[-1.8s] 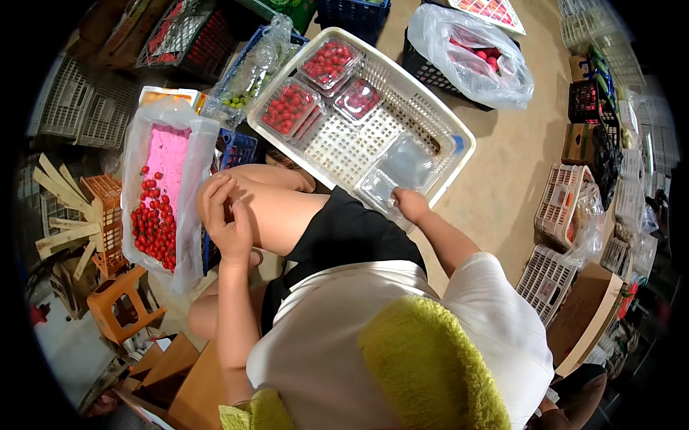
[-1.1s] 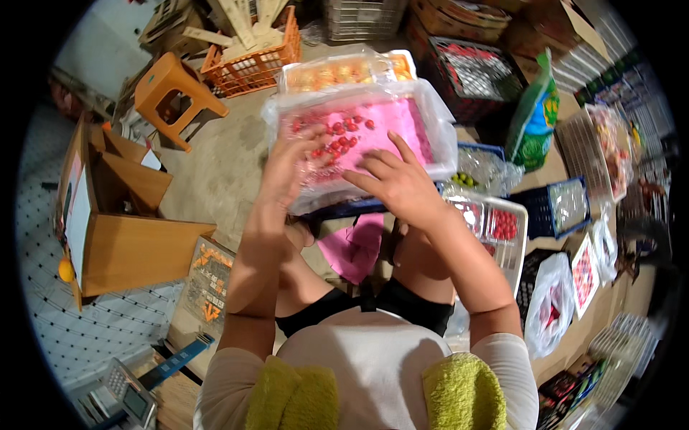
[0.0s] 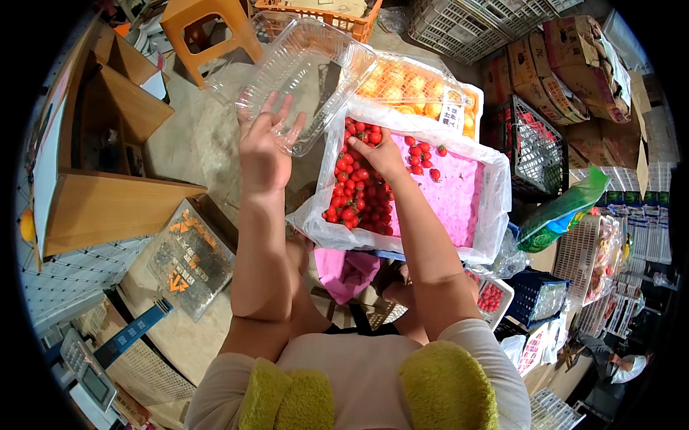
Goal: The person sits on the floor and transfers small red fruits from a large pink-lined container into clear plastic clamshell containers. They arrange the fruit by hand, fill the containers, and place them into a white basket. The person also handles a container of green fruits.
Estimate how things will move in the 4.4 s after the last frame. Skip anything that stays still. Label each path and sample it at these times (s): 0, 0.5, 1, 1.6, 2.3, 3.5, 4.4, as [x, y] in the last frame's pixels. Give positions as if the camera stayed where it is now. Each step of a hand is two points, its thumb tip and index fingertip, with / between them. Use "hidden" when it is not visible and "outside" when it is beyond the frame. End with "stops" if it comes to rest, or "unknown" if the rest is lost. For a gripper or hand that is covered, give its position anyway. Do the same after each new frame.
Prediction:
clear plastic clamshell container: [299, 84] [326, 101] [354, 133] [348, 123] [349, 127] [363, 122] [354, 132]
handful of red cherry tomatoes: [366, 134] [397, 164] [359, 138] [355, 132] [351, 133] hidden hidden
handful of red cherry tomatoes: hidden hidden hidden hidden hidden [364, 205] [412, 192]
left hand: [275, 115]/[250, 90] [305, 117]/[282, 89] [329, 125]/[326, 104] [318, 123]/[313, 92] [319, 120]/[310, 92] [320, 128]/[319, 84] [327, 131]/[323, 95]
right hand: [353, 140]/[372, 121] [377, 168]/[379, 158] [385, 137]/[390, 111] [357, 197]/[369, 173] [389, 165]/[389, 159] [354, 223]/[360, 194] [433, 179]/[412, 168]

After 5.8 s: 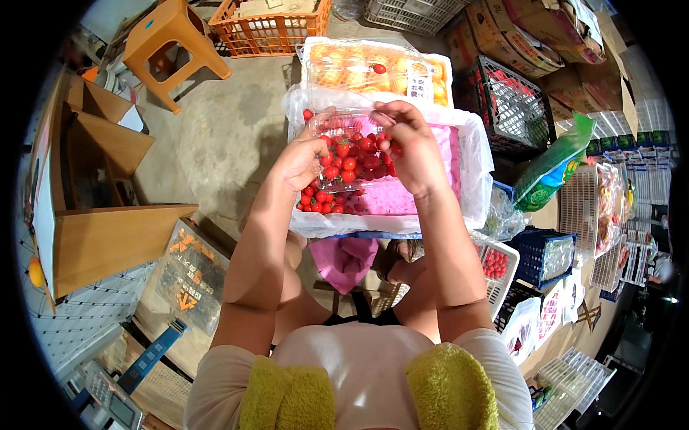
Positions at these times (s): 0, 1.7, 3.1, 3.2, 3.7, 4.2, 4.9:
clear plastic clamshell container: [357, 148] [308, 103] [311, 115] [311, 117] [330, 131] [326, 125] [320, 121]
left hand: [327, 154]/[338, 114] [274, 125]/[261, 94] [285, 132]/[272, 92] [285, 132]/[273, 91] [297, 143]/[295, 97] [295, 143]/[293, 95] [285, 140]/[277, 94]
right hand: [390, 131]/[387, 109] [401, 182]/[403, 166] [372, 145]/[370, 140] [400, 130]/[395, 127] [402, 120]/[409, 101] [389, 201]/[386, 187] [384, 138]/[390, 124]

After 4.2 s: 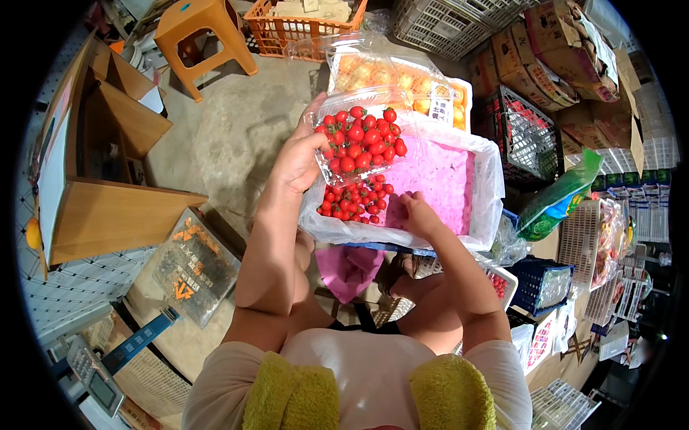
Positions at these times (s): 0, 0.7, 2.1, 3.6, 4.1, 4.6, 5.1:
clear plastic clamshell container: [358, 134] [353, 130] [346, 133] [342, 117] [340, 117] [339, 117] [349, 137]
left hand: [328, 148]/[329, 101] [319, 143]/[314, 97] [319, 144]/[314, 97] [307, 134]/[296, 92] [305, 134]/[295, 93] [304, 133]/[293, 94] [327, 146]/[326, 101]
right hand: [402, 217]/[401, 202] [407, 155]/[413, 142] [415, 137]/[414, 127] [344, 224]/[350, 191] [334, 218]/[341, 191] [364, 191]/[362, 185] [363, 140]/[362, 98]

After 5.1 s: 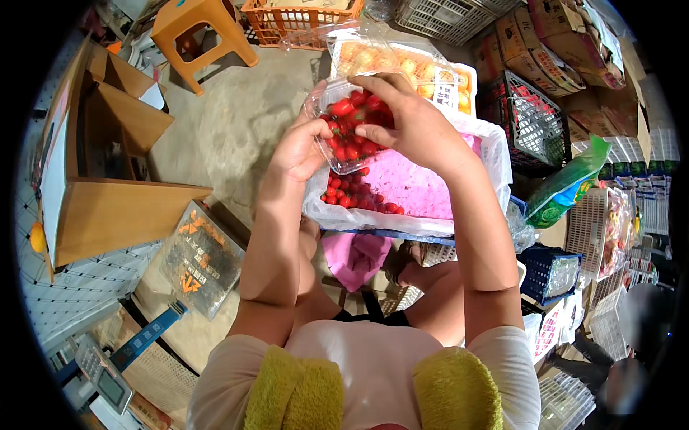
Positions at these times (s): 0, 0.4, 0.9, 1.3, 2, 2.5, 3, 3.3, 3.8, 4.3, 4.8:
clear plastic clamshell container: [351, 123] [356, 111] [351, 110] [350, 108] [347, 110] [354, 114] [342, 103] [338, 104] [343, 104] [349, 109] [351, 107]
left hand: [329, 132]/[327, 87] [319, 132]/[317, 85] [318, 129]/[312, 82] [313, 126]/[307, 82] [316, 126]/[308, 84] [317, 131]/[312, 85] [308, 122]/[299, 83] [304, 125]/[296, 82] [309, 127]/[298, 83] [315, 128]/[306, 83] [314, 127]/[311, 84]
right hand: [366, 124]/[363, 82] [416, 172]/[417, 164] [356, 208]/[366, 184] [335, 207]/[342, 173] [417, 136]/[419, 120] [447, 118]/[449, 112] [372, 157]/[375, 140] [340, 169]/[353, 136] [340, 183]/[344, 166] [423, 144]/[421, 139] [406, 78]/[415, 59]

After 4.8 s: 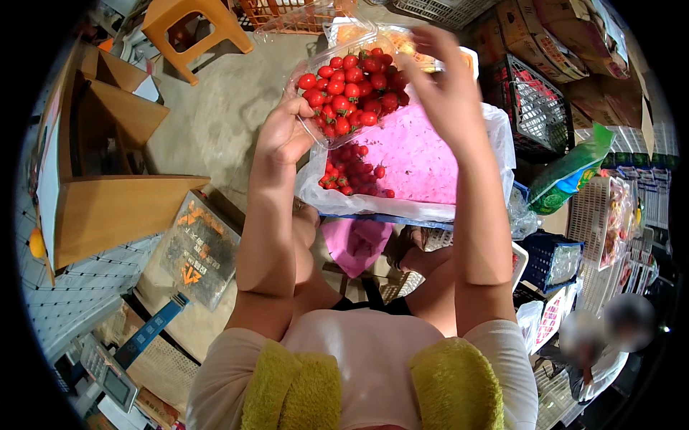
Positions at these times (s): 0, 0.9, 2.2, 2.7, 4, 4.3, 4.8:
clear plastic clamshell container: [350, 89] [342, 85] [413, 129] [437, 156] [461, 285] [466, 279] [480, 297]
left hand: [311, 110]/[307, 66] [302, 106]/[296, 64] [365, 133]/[377, 85] [405, 114]/[392, 108] [454, 230]/[452, 224] [461, 227]/[466, 206] [439, 251]/[447, 221]
right hand: [407, 57]/[416, 38] [342, 196]/[345, 173] [483, 113]/[469, 98] [489, 147]/[463, 131] [502, 262]/[484, 247] [518, 258]/[506, 236] [485, 296]/[497, 277]

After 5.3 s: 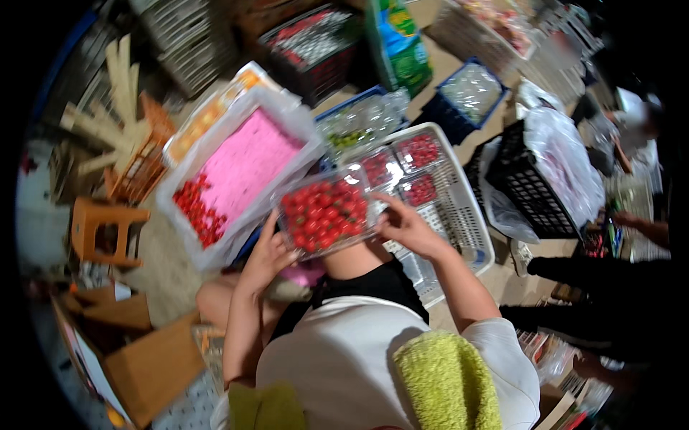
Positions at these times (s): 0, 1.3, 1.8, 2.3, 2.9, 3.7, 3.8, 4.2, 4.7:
clear plastic clamshell container: [325, 213] [451, 145] [439, 144] [455, 166] stops
left hand: [296, 257]/[275, 212] [335, 206]/[335, 183] [348, 197]/[355, 180] [347, 194]/[350, 178] [346, 196]/[350, 180] [345, 195]/[348, 182] [344, 195]/[348, 182] [335, 197]/[339, 182] [321, 196]/[322, 177]
right hand: [379, 230]/[372, 196] [439, 201]/[442, 202] [436, 194]/[428, 200] [419, 215]/[431, 217] [411, 265]/[419, 258] [420, 260]/[420, 258] [420, 260]/[421, 258] [419, 260]/[421, 258] [426, 258]/[425, 257]

